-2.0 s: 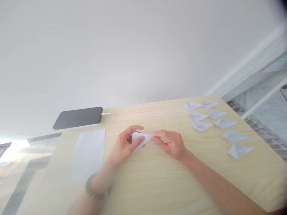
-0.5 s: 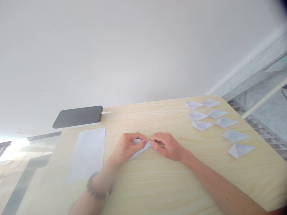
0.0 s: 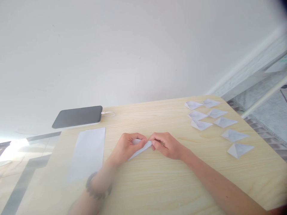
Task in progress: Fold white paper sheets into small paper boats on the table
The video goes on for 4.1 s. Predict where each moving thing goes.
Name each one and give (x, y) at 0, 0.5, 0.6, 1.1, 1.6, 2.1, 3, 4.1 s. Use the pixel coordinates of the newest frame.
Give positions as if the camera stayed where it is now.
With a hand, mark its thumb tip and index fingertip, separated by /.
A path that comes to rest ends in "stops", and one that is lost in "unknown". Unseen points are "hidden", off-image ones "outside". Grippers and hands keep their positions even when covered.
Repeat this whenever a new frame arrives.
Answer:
white folded paper: (141, 147) (141, 147) (141, 147) (141, 141) (149, 132) stops
left hand: (146, 140)/(147, 144) (146, 139)/(147, 143) (146, 139)/(147, 143) (146, 138)/(147, 137) (144, 135)/(144, 130) (142, 135)/(139, 132) (143, 138)/(146, 133) (143, 138)/(145, 136)
right hand: (154, 143)/(152, 147) (154, 145)/(151, 147) (152, 145)/(151, 146) (153, 138)/(154, 142) (155, 133)/(154, 130) (156, 138)/(153, 133) (155, 136)/(150, 133) (154, 137)/(148, 134)

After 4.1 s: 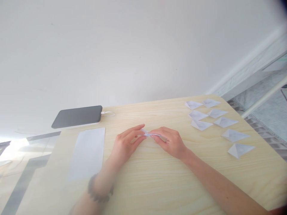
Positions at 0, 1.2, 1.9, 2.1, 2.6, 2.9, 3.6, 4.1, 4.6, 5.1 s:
white folded paper: (150, 134) (152, 135) (153, 136) (153, 136) (148, 129) (147, 129) (147, 128) (146, 130) (150, 134) (148, 134)
left hand: (144, 138)/(145, 136) (142, 136)/(144, 137) (145, 139)/(146, 140) (145, 139)/(147, 141) (141, 133)/(141, 133) (142, 133)/(142, 134) (142, 134)/(145, 136) (144, 135)/(144, 134) (148, 143)/(145, 127) (149, 144)/(146, 129)
right hand: (154, 137)/(149, 134) (154, 136)/(150, 134) (153, 138)/(148, 137) (153, 138)/(148, 137) (157, 130)/(152, 125) (157, 129)/(152, 132) (157, 128)/(152, 129) (156, 132)/(152, 131) (154, 142)/(152, 130) (155, 144)/(149, 132)

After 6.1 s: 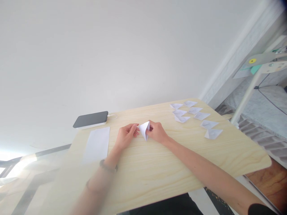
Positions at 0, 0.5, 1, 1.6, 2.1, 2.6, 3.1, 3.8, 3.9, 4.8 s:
white folded paper: (144, 130) (141, 134) (139, 132) (139, 132) (138, 133) (139, 134) (139, 134) (140, 130) stops

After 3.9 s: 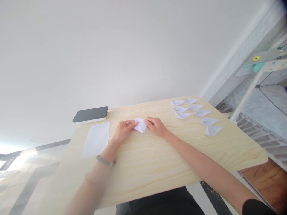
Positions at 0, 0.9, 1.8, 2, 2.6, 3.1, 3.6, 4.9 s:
white folded paper: (140, 125) (140, 124) (138, 130) (138, 130) (138, 131) (139, 123) stops
left hand: (137, 123)/(140, 122) (137, 123)/(141, 123) (137, 123)/(139, 126) (137, 123)/(138, 126) (138, 125)/(139, 127) (142, 129)/(141, 127) stops
right hand: (145, 122)/(149, 128) (146, 121)/(150, 128) (143, 126)/(148, 131) (143, 126)/(149, 131) (143, 127)/(148, 132) (145, 121)/(150, 128) stops

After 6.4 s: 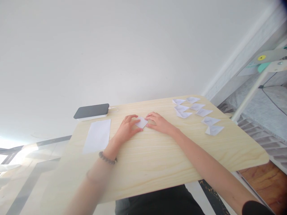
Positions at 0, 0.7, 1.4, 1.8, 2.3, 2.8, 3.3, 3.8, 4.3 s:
left hand: (142, 130)/(142, 122) (141, 128)/(143, 123) (139, 124)/(141, 124) (140, 124)/(140, 122) (138, 121)/(140, 121) (140, 122)/(140, 122) stops
right hand: (147, 126)/(144, 121) (147, 124)/(145, 124) (147, 122)/(146, 123) (147, 120)/(147, 122) (149, 117)/(147, 118) (148, 118)/(146, 119) (148, 117)/(148, 118) (148, 118)/(149, 121) (146, 121)/(149, 121)

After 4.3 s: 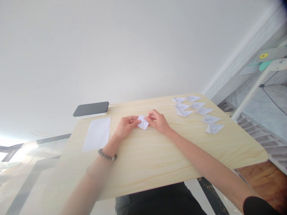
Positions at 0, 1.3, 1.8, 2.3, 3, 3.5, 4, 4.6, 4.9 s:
left hand: (141, 121)/(142, 118) (139, 119)/(140, 124) (140, 122)/(142, 123) (141, 122)/(142, 121) (137, 117)/(140, 115) (140, 120)/(140, 118) (139, 120)/(140, 122) (141, 125)/(140, 122) (141, 124)/(139, 117)
right hand: (146, 119)/(149, 119) (145, 122)/(146, 126) (146, 119)/(150, 126) (145, 121)/(150, 128) (147, 119)/(151, 126) (145, 124)/(147, 128) (145, 122)/(146, 124) stops

